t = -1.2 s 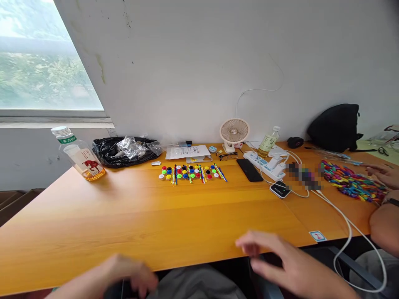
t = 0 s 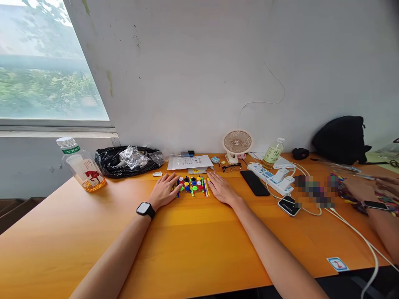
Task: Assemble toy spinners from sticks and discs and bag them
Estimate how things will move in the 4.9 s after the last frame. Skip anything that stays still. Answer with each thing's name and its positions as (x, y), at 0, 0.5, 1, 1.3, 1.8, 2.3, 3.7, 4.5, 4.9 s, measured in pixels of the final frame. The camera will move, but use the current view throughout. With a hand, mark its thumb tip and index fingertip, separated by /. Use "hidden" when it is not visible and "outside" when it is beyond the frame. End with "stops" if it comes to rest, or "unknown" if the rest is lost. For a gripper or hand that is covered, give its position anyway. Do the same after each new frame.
left hand: (182, 185)/(181, 176) (188, 188)/(189, 177) (191, 191)/(193, 178) (185, 183)/(185, 174) (176, 179)/(178, 177) (170, 176)/(174, 176) (177, 189)/(179, 184) (180, 192)/(183, 186) (180, 192)/(182, 192)
right hand: (209, 183)/(207, 174) (199, 189)/(195, 176) (192, 195)/(191, 181) (195, 193)/(194, 179) (195, 194)/(192, 180) (189, 201)/(184, 188) (197, 193)/(197, 195) (194, 199)/(194, 201) (194, 199)/(195, 201)

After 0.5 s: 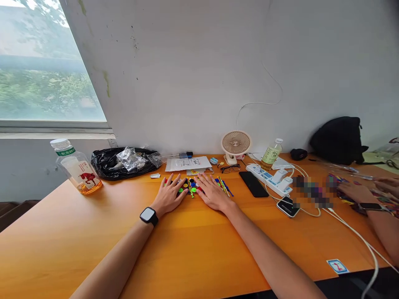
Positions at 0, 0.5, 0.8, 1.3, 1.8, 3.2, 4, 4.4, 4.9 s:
left hand: (187, 190)/(187, 178) (190, 193)/(191, 180) (183, 185)/(183, 175) (174, 181)/(176, 179) (168, 178)/(172, 178) (175, 191)/(177, 186) (178, 195)/(181, 188) (178, 194)/(180, 194) (178, 191)/(180, 193)
right hand: (197, 191)/(194, 178) (190, 197)/(190, 182) (194, 195)/(193, 181) (193, 196)/(190, 182) (187, 203)/(182, 190) (195, 195)/(196, 197) (193, 201)/(193, 203) stops

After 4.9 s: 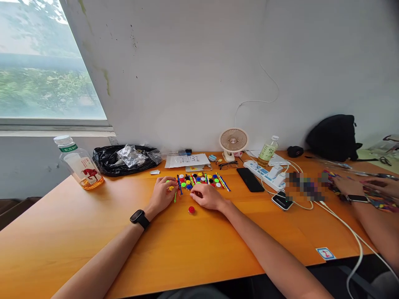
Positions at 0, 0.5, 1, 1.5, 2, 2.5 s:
red plastic disc: (191, 209) (190, 200) (191, 204) (191, 207) stops
red plastic stick: hidden (178, 193) (183, 200) (185, 198) (192, 199) (192, 202)
left hand: (177, 186)/(179, 188) (180, 188)/(179, 190) (177, 202)/(179, 204) (178, 195)/(182, 197) (192, 204)/(197, 205) (192, 205)/(195, 204)
right hand: (191, 196)/(192, 198) (189, 206)/(190, 203) (192, 210)/(191, 206) (191, 217)/(193, 209) (194, 195)/(194, 197) (193, 200)/(193, 199)

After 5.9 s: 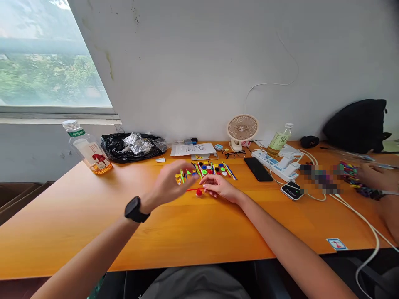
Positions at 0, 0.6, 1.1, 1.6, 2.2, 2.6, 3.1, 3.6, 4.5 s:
green plastic stick: (183, 181) (183, 181) (183, 181) (183, 181) (183, 181) (184, 184) (182, 180) (183, 177) (176, 163)
left hand: (199, 186)/(197, 176) (200, 194)/(202, 191) (201, 199)/(201, 196) (187, 178)/(187, 171) (173, 171)/(177, 169) (185, 180)/(180, 184) (182, 182)/(181, 184) (182, 180)/(180, 182) (169, 171)/(174, 169)
right hand: (202, 187)/(201, 186) (202, 189)/(201, 188) (201, 187)/(202, 187) (207, 174)/(208, 184) (207, 181)/(210, 186) (207, 181)/(209, 187) (206, 182)/(208, 188) (207, 183)/(209, 188) (199, 195)/(195, 194)

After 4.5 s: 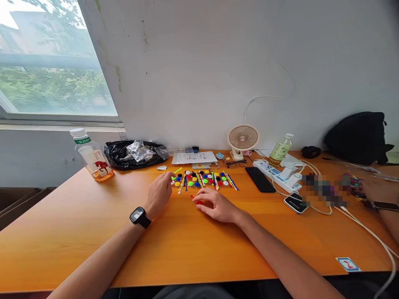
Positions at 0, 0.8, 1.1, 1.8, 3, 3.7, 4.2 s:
red plastic disc: (199, 202) (226, 197) (226, 193) hidden (235, 204) hidden hidden
red plastic stick: (195, 199) hidden hidden hidden (238, 205) stops
green plastic disc: (173, 178) (173, 178) (173, 178) (173, 178) (179, 182) (198, 205) (200, 200)
green plastic stick: (177, 171) (177, 170) (175, 171) (172, 171) (183, 172) (198, 199) (199, 198)
left hand: (170, 179)/(175, 177) (176, 183)/(179, 177) (176, 181)/(179, 176) (170, 182)/(174, 177) (181, 182)/(182, 180) (200, 210)/(205, 208) (198, 207)/(201, 202)
right hand: (200, 205)/(195, 204) (226, 204)/(233, 203) (223, 197)/(228, 198) (215, 190)/(221, 194) (193, 212)/(186, 198) (202, 197)/(201, 200) (203, 194)/(205, 198)

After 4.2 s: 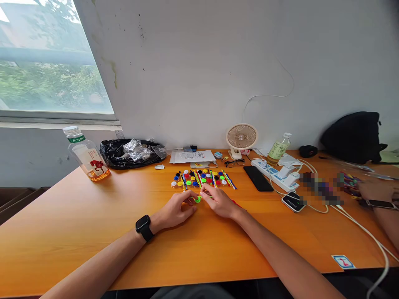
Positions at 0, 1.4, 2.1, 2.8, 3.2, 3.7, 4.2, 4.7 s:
left hand: (196, 207)/(199, 201) (193, 203)/(200, 198) (196, 209)/(199, 205) (189, 195)/(194, 186) (182, 187)/(186, 185) (178, 192)/(185, 184) (182, 190)/(185, 187) (180, 191)/(184, 188)
right hand: (201, 194)/(203, 197) (202, 197)/(202, 198) (203, 199)/(204, 199) (209, 189)/(207, 195) (215, 182)/(215, 190) (216, 183)/(215, 192) stops

